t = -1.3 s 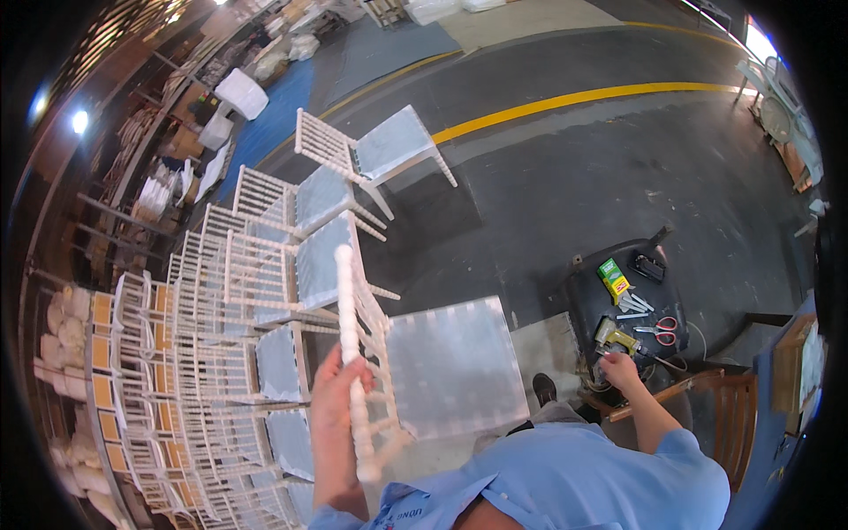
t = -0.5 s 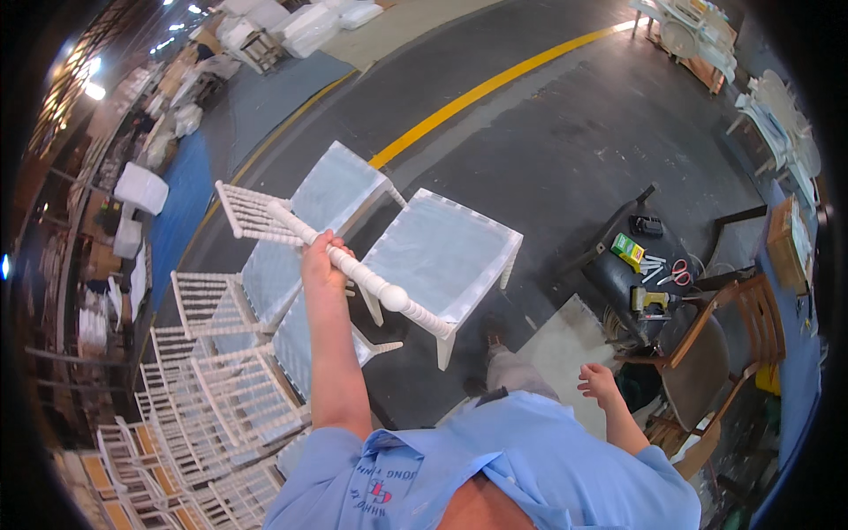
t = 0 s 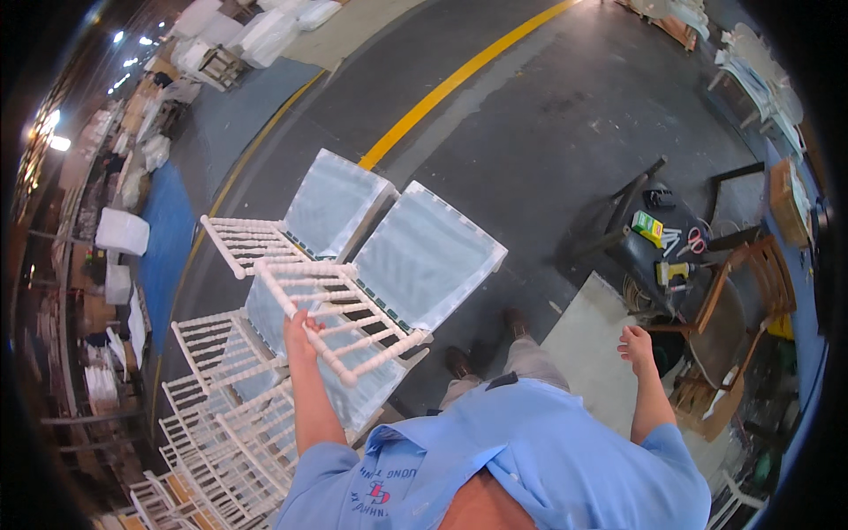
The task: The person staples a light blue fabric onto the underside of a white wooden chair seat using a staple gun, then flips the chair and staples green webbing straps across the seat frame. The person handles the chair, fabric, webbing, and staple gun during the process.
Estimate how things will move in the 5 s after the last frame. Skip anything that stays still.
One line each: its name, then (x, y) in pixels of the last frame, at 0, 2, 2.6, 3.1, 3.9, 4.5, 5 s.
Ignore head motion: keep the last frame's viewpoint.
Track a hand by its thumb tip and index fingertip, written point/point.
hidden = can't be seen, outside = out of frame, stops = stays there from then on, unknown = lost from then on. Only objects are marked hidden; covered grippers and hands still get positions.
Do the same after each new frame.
white chair with light blue fabric seat: (398, 276) hidden hidden hidden hidden hidden (419, 309)
left hand: (303, 306)/(294, 295) (717, 427)/(716, 420) (693, 490)/(691, 482) (736, 504)/(735, 499) unknown
right hand: (620, 325)/(617, 328) (540, 502)/(539, 498) outside outside unknown

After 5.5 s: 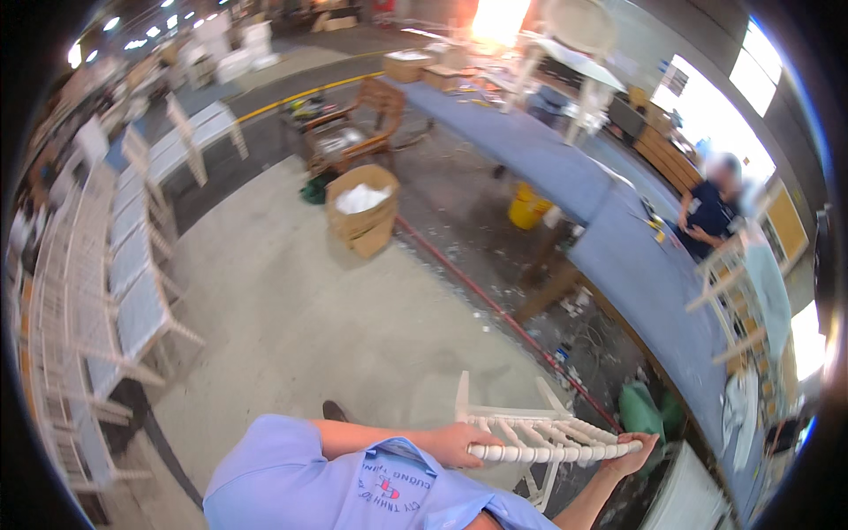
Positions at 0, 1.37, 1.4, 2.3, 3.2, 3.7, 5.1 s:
white seatless chair frame: (530, 437) (213, 186) (214, 183) (215, 173) (255, 167) (226, 177) (242, 207)
left hand: (477, 466)/(503, 446) (183, 210)/(185, 206) (184, 206)/(186, 202) (180, 172)/(182, 170) (198, 162)/(189, 160) (180, 175)/(169, 173) (280, 180)/(273, 185)
right hand: (663, 434)/(642, 437) (207, 102)/(200, 117) (204, 102)/(198, 116) (253, 162)/(258, 163) (369, 154)/(375, 160) (340, 188)/(343, 196) (326, 130)/(334, 132)

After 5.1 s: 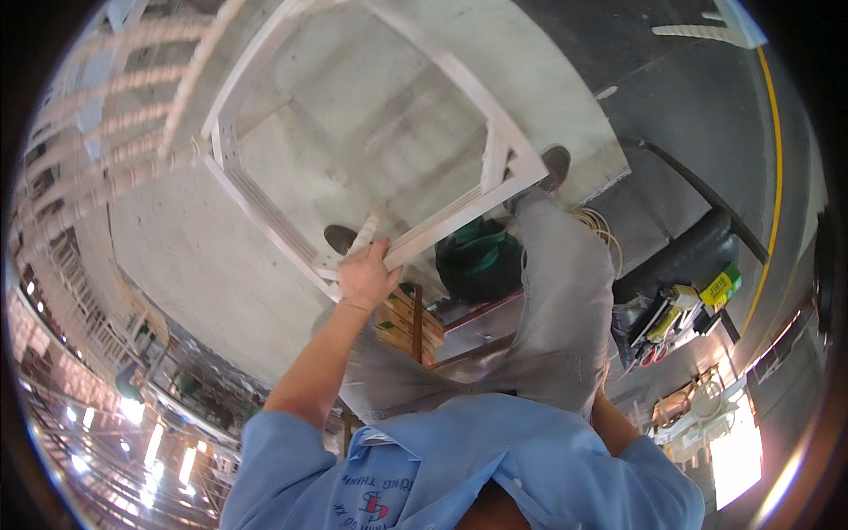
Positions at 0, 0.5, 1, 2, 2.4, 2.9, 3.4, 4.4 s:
white seatless chair frame: (331, 132) (348, 156) (319, 189) (313, 202) stops
green webbing strap roll: (478, 260) (478, 260) (478, 260) (474, 256) (460, 272) (454, 336) (467, 347) (399, 337)
left hand: (400, 262)/(389, 239) (401, 249)/(384, 232) (395, 297)/(374, 278) (341, 342)/(336, 336) (342, 334)/(335, 331) (401, 244)/(379, 229) (439, 298)/(429, 282) (382, 464)/(366, 464)
right hand: (587, 349)/(582, 351) (599, 338)/(595, 336) (581, 339)/(581, 322) (486, 282)/(485, 273) (467, 255)/(471, 250) (480, 341)/(475, 335) (477, 351)/(452, 346) (455, 263)/(454, 238)

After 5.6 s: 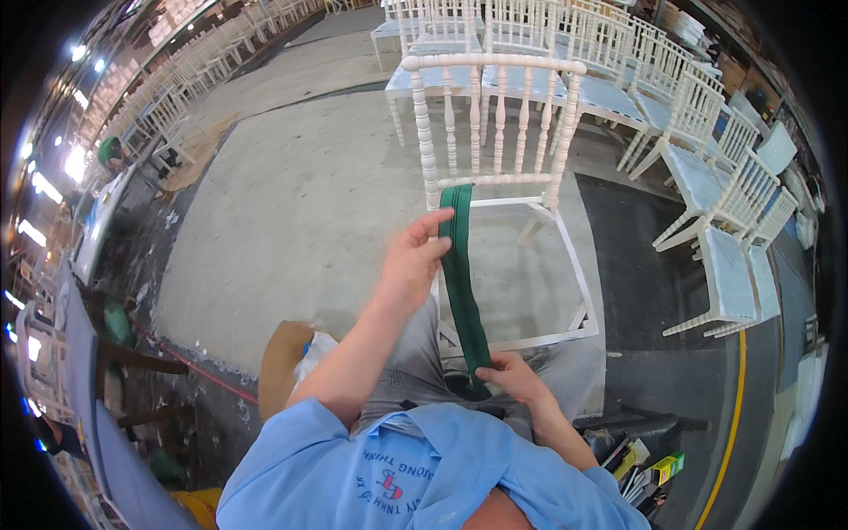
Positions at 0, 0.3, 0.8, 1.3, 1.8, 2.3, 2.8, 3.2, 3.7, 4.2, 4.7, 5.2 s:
green webbing strap roll: (460, 285) (477, 325) (490, 326) (493, 346) (486, 345) (487, 368) (501, 348) (481, 330) (472, 300) (465, 289) (467, 291) (453, 297)
left hand: (448, 242)/(449, 213) (472, 315)/(481, 297) (476, 354)/(487, 343) (494, 328)/(496, 330) (487, 330)/(490, 329) (479, 342)/(482, 327) (483, 334)/(483, 324) (471, 304)/(468, 296) (458, 247)/(453, 244) (454, 239)/(443, 216) (459, 239)/(450, 218) (452, 232)/(445, 212)
right hand: (476, 372)/(469, 368) (492, 316)/(480, 316) (498, 314)/(495, 309) (509, 335)/(508, 323) (501, 331)/(501, 320) (515, 332)/(515, 327) (513, 326)/(512, 322) (486, 299)/(483, 294) (470, 242)/(470, 239) (453, 217)/(455, 218) (456, 216)/(458, 213) (611, 396)/(611, 396)

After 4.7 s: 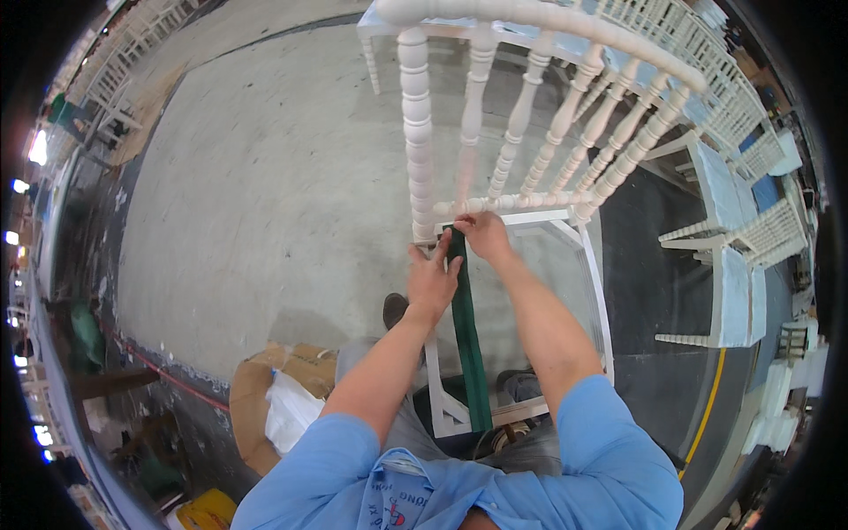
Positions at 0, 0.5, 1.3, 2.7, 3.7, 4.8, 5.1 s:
green webbing strap roll: (468, 331) (440, 322) (460, 332) (463, 339) (459, 338) (479, 346) (479, 346)
yellow pneumatic staple gun: (611, 498) (611, 498) (643, 446) (470, 256) (469, 259) (608, 464) (618, 489)
left hand: (460, 261)/(448, 230) (450, 248)/(441, 218) (452, 261)/(443, 231) (453, 262)/(445, 233) (443, 257)/(442, 239) (576, 437)/(585, 447) (597, 498)/(611, 481)
right hand: (456, 223)/(458, 216) (611, 456)/(610, 453) (633, 441)/(648, 421) (458, 241)/(468, 255) (458, 247)/(463, 252) (640, 441)/(613, 415) (646, 452)/(622, 439)

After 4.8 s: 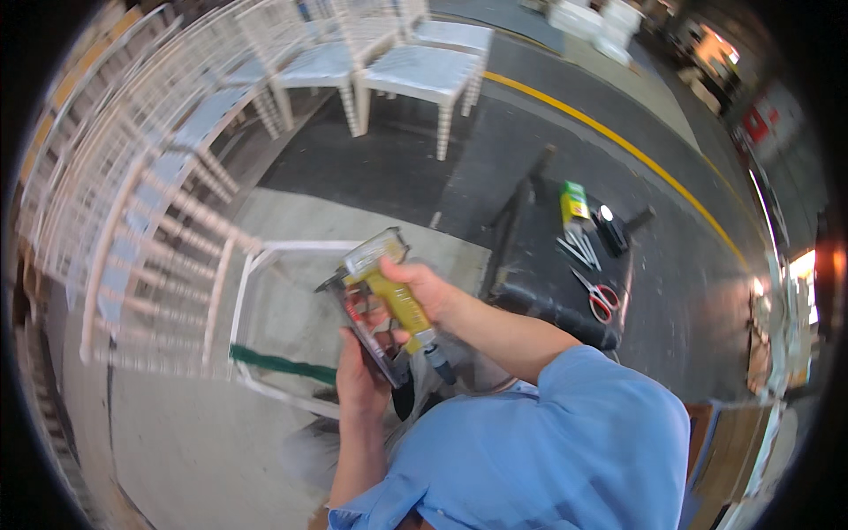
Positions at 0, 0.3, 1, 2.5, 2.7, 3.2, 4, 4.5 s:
yellow pneumatic staple gun: (382, 302) (435, 289) (468, 286) (404, 330) (415, 327) (370, 329) (363, 335) (316, 336)
strip of metal staples: hidden hidden hidden (642, 261) (596, 271) (367, 315) hidden hidden
left hand: (343, 329)/(378, 315) (435, 317)/(439, 290) (446, 289)/(478, 280) (402, 342)/(387, 311) (417, 332)/(397, 305) (408, 330)/(364, 304) (343, 347)/(360, 322) (332, 355)/(332, 347)
right hand: (385, 255)/(347, 283) (447, 231)/(400, 267) (476, 229)/(425, 247) (640, 268)/(641, 270) (620, 241)/(619, 247) (394, 306)/(399, 306) (348, 297)/(358, 323) (303, 314)/(315, 323)

